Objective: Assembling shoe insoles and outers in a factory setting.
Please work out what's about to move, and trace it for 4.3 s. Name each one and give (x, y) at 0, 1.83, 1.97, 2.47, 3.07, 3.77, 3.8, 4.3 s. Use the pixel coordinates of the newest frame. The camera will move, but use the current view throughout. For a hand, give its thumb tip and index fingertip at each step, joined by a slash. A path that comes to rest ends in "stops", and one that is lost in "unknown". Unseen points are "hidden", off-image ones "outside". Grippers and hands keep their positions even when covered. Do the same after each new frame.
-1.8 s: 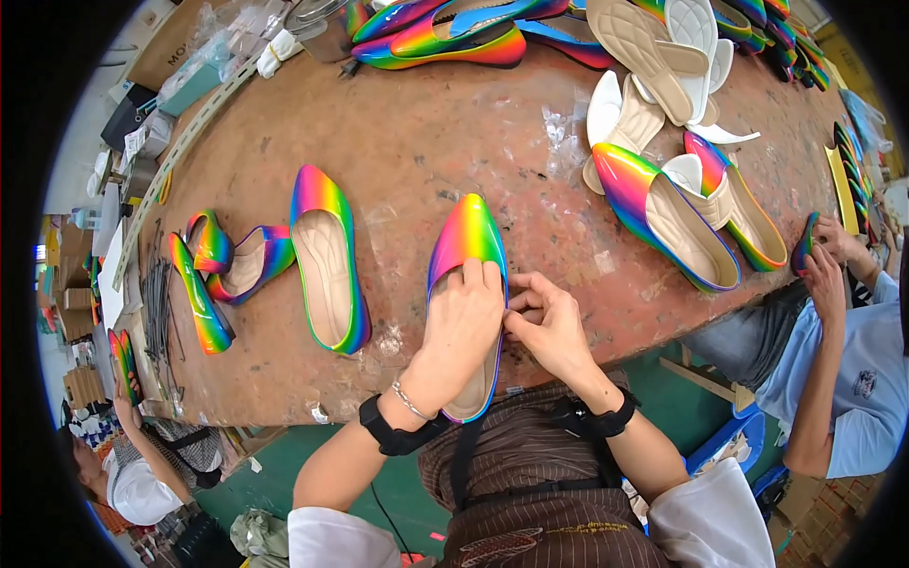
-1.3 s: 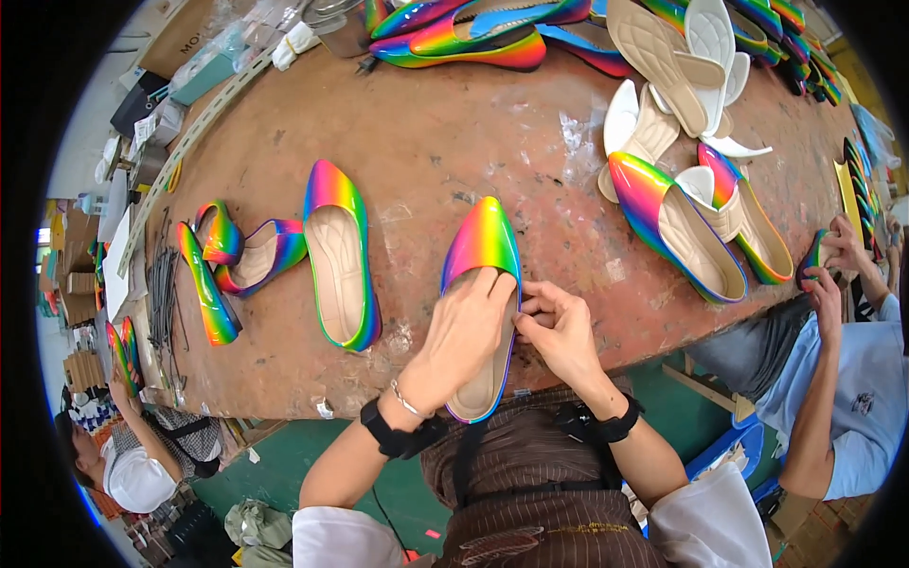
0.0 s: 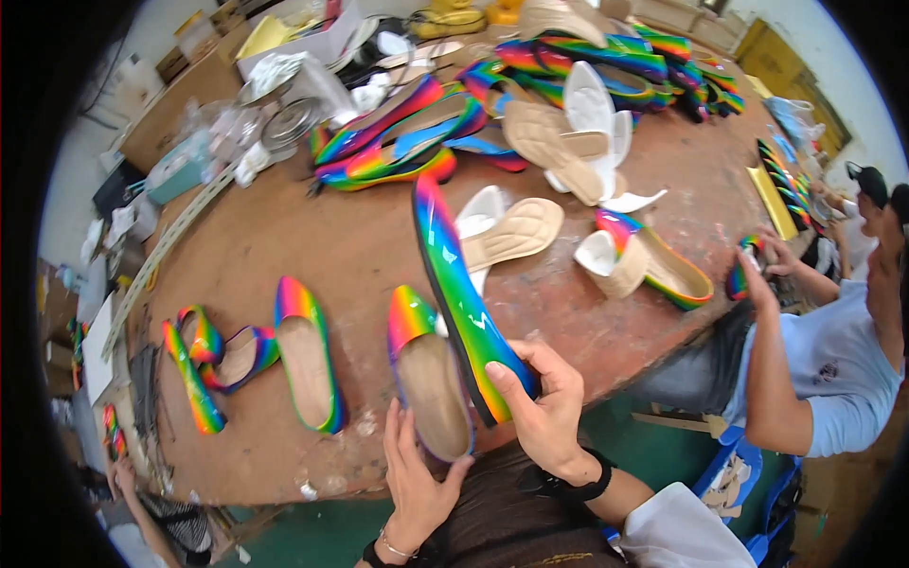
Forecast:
rainbow flat shoe with beige lining: (429, 381) (310, 317) (286, 326) (180, 366) (180, 366) (180, 366) (180, 366) hidden
rainbow flat shoe with beige lining: (469, 305) (271, 331) (239, 324) (151, 321) (151, 321) hidden hidden hidden
rainbow flat shoe with green trim: (423, 138) (423, 138) (423, 138) (423, 138) (392, 202) (377, 427) stops
beige quilted insole: (508, 236) (508, 236) (484, 225) (520, 251) (541, 231) (390, 384) (390, 388) (372, 408)
left hand: (467, 454)/(412, 411) (328, 405)/(278, 405) (296, 401)/(254, 400) (215, 328)/(169, 318) (438, 249)/(383, 227) (356, 485)/(346, 469) (359, 484)/(342, 463) (374, 488)/(294, 452)
right hand: (485, 373)/(488, 356) (371, 358)/(360, 348) (477, 267)/(465, 250) (510, 289)/(514, 264) (527, 257)/(544, 237) (440, 427)/(405, 403) (432, 434)/(400, 415) (367, 477)/(349, 463)

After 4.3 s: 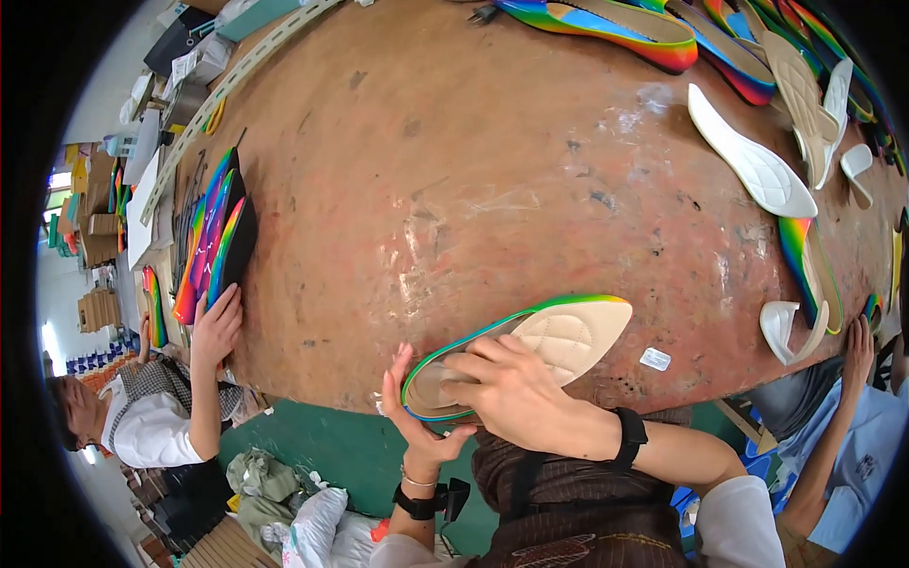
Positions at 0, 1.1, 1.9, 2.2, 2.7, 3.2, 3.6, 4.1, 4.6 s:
rainbow flat shoe with green trim: (504, 355) (529, 332) (565, 312) (562, 311) (565, 304) (544, 304) (358, 280) (284, 259) (284, 259)
rainbow flat shoe with yellow trim: (604, 26) (604, 26) (604, 26) (604, 26) (604, 26) (604, 26) (604, 26) (604, 26) (583, 44)
beige quilted insole: (543, 352) (534, 333) (556, 332) (550, 334) (554, 331) (441, 318) (359, 307) (277, 273) (277, 273)
curled white and beige insole: (793, 331) (793, 331) (793, 331) (793, 331) (793, 331) (793, 331) (793, 331) (769, 346) (780, 331)
left hand: (481, 430)/(381, 367) (528, 419)/(491, 382) (590, 424)/(571, 391) (590, 425)/(568, 398) (593, 423)/(568, 407) (575, 421)/(566, 384) (422, 382)/(384, 363) (628, 159)/(608, 90) (623, 114)/(590, 100)
right hand: (474, 413)/(456, 392) (552, 330)/(539, 290) (568, 346)/(549, 295) (564, 347)/(548, 291) (564, 349)/(557, 291) (526, 300)/(529, 271) (741, 394)/(758, 358) (748, 386)/(758, 358) (798, 341)/(809, 298)

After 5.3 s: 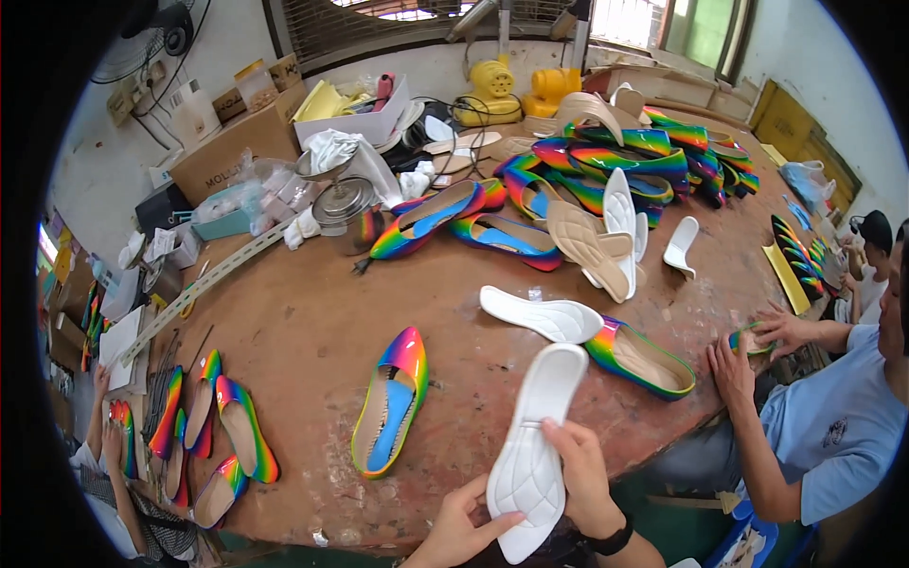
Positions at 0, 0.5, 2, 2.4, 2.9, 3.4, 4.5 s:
rainbow flat shoe with yellow trim: (391, 402) (391, 402) (402, 479) (407, 464) (391, 459) (399, 472) (417, 450)
curled white and beige insole: (535, 452) (488, 407) (405, 320) stops
white and beige quilted insole: (541, 314) (541, 314) (505, 420) (453, 465) (430, 469) (427, 467) (423, 440)
left hand: (525, 516)/(520, 472) (464, 484)/(439, 447) (423, 519)/(363, 475) (426, 532)/(338, 486) (421, 535)/(326, 497) (423, 518)/(381, 481) (453, 471)/(407, 458)
right hand: (541, 427)/(524, 426) (495, 375)/(489, 372) (529, 433)/(518, 403) (437, 514)/(414, 503) (412, 519)/(390, 505) (426, 522)/(398, 513) (454, 493)/(462, 442)

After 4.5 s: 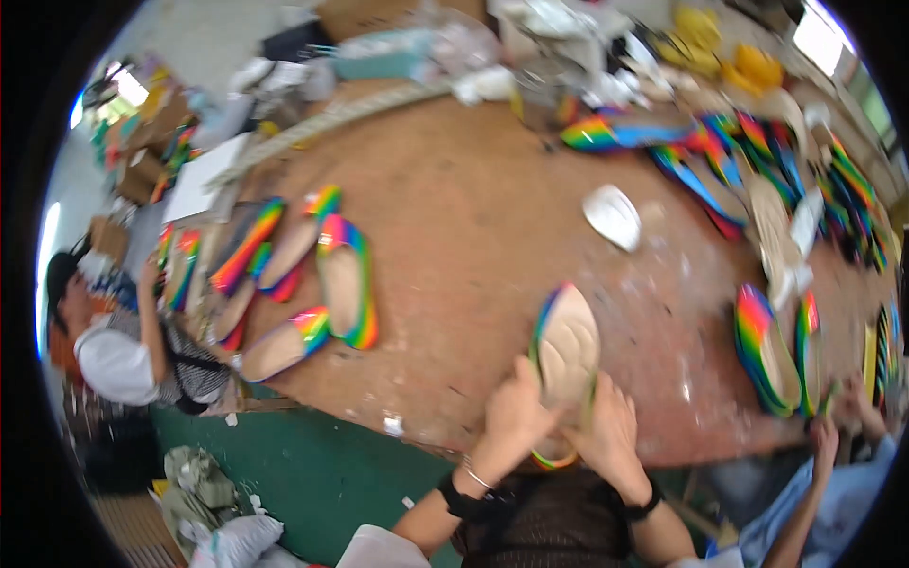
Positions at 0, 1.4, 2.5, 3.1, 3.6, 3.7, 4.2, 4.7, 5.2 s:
rainbow flat shoe with yellow trim: (562, 372) (568, 386) (573, 342) (580, 358) (567, 377) (569, 377) (575, 374) (576, 388) (554, 355)
white and beige quilted insole: (567, 362) (573, 382) (584, 355) (574, 383) (565, 406) (565, 406) (545, 387) (546, 399) hidden
nested rainbow flat shoes: (767, 349) (767, 349) (767, 349) (767, 349) (767, 349) (767, 349) (767, 349) (749, 385) (560, 373)
left hand: (573, 404)/(530, 374) (575, 378)/(543, 375) (595, 444)/(565, 394) (587, 435)/(569, 393) (582, 455)/(546, 398) (581, 455)/(548, 399) (562, 446)/(520, 386) (531, 424)/(540, 376) (528, 431)/(519, 396)
right hand: (560, 426)/(595, 377) (583, 391)/(615, 373) (576, 383)/(569, 348) (577, 378)/(573, 344) (556, 371)/(561, 337) (557, 366)/(563, 341) (638, 388)/(629, 368) (731, 429)/(732, 419) (591, 463)/(599, 419)

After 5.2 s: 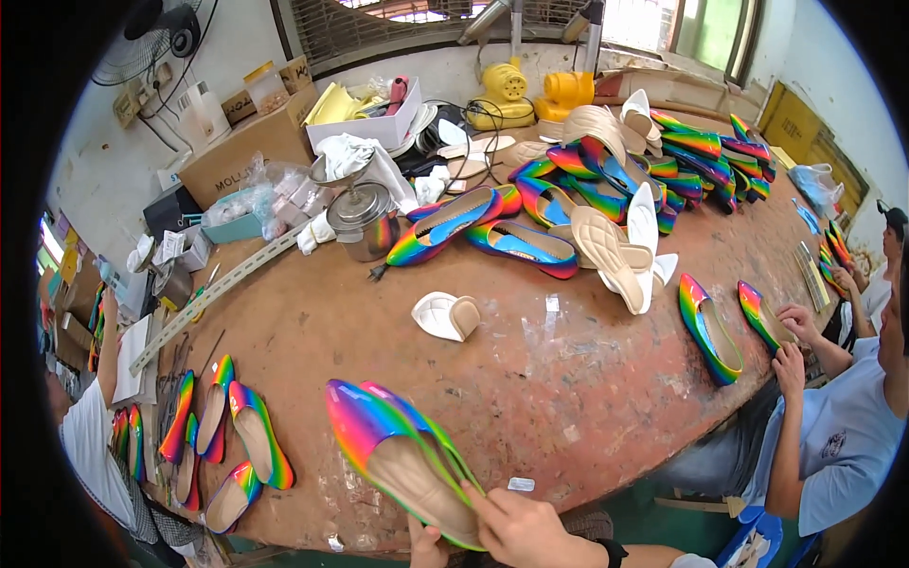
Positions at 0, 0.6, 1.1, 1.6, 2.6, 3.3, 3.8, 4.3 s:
rainbow flat shoe with yellow trim: (419, 447) (209, 413) (192, 441) stops
nested rainbow flat shoes: (405, 466) (198, 420) (208, 415) stops
rainbow flat shoe with purple trim: (443, 226) (441, 225) (437, 344) (451, 402) (393, 331) stops
rainbow flat shoe with yellow trim: hidden hidden hidden hidden (549, 203) (429, 392) (436, 494) (433, 484)
beige quilted insole with white back: (606, 256) (606, 256) (606, 256) (599, 255) (601, 263) (519, 363) (615, 387) (606, 388)
left hand: (428, 515)/(421, 487) (204, 452)/(176, 442) (337, 407)/(298, 368) (498, 457)/(447, 404) (401, 504)/(374, 477) (483, 461)/(412, 402) (412, 512)/(408, 481) (439, 530)/(422, 512)
right hand: (485, 526)/(471, 489) (493, 239)/(482, 220) (484, 302)/(482, 289) (608, 294)/(615, 283) (581, 216)/(582, 211) (535, 422)/(531, 410) (624, 424)/(621, 376) (600, 406)/(587, 408)

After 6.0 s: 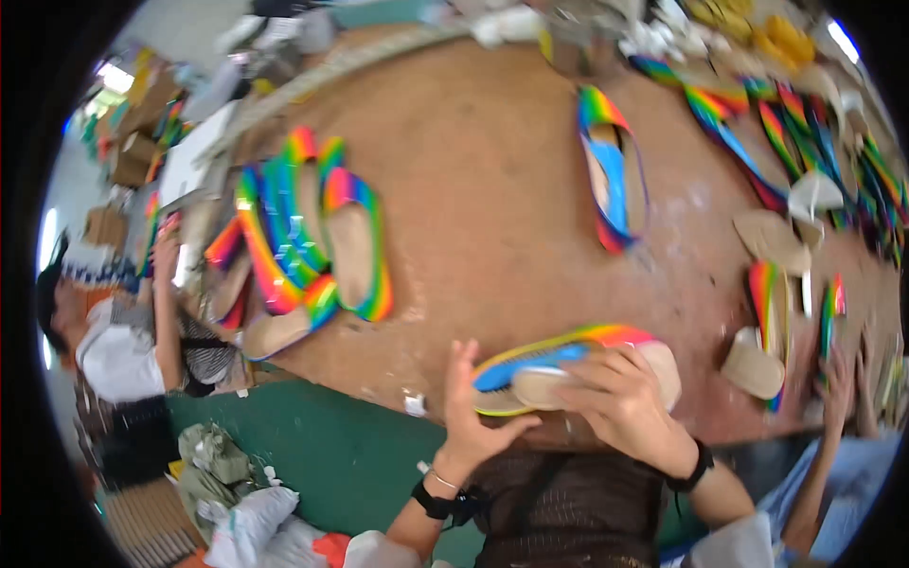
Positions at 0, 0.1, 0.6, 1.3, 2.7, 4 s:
rainbow flat shoe with yellow trim: (561, 366) (563, 367) (563, 378) (565, 379) (607, 357) (598, 356)
beige quilted insole with white back: (596, 381) (586, 386) (567, 395) (571, 385) (598, 349) (576, 392)
left hand: (538, 415)/(479, 348) (537, 420)/(462, 355) (534, 435)/(437, 377) (495, 405)/(488, 387) (589, 372)/(556, 337) (598, 437)/(553, 385)
right hand: (590, 420)/(577, 406) (553, 414)/(542, 392) (530, 422)/(516, 396) (521, 423)/(508, 401) (617, 336)/(661, 291) (589, 346)/(611, 306)

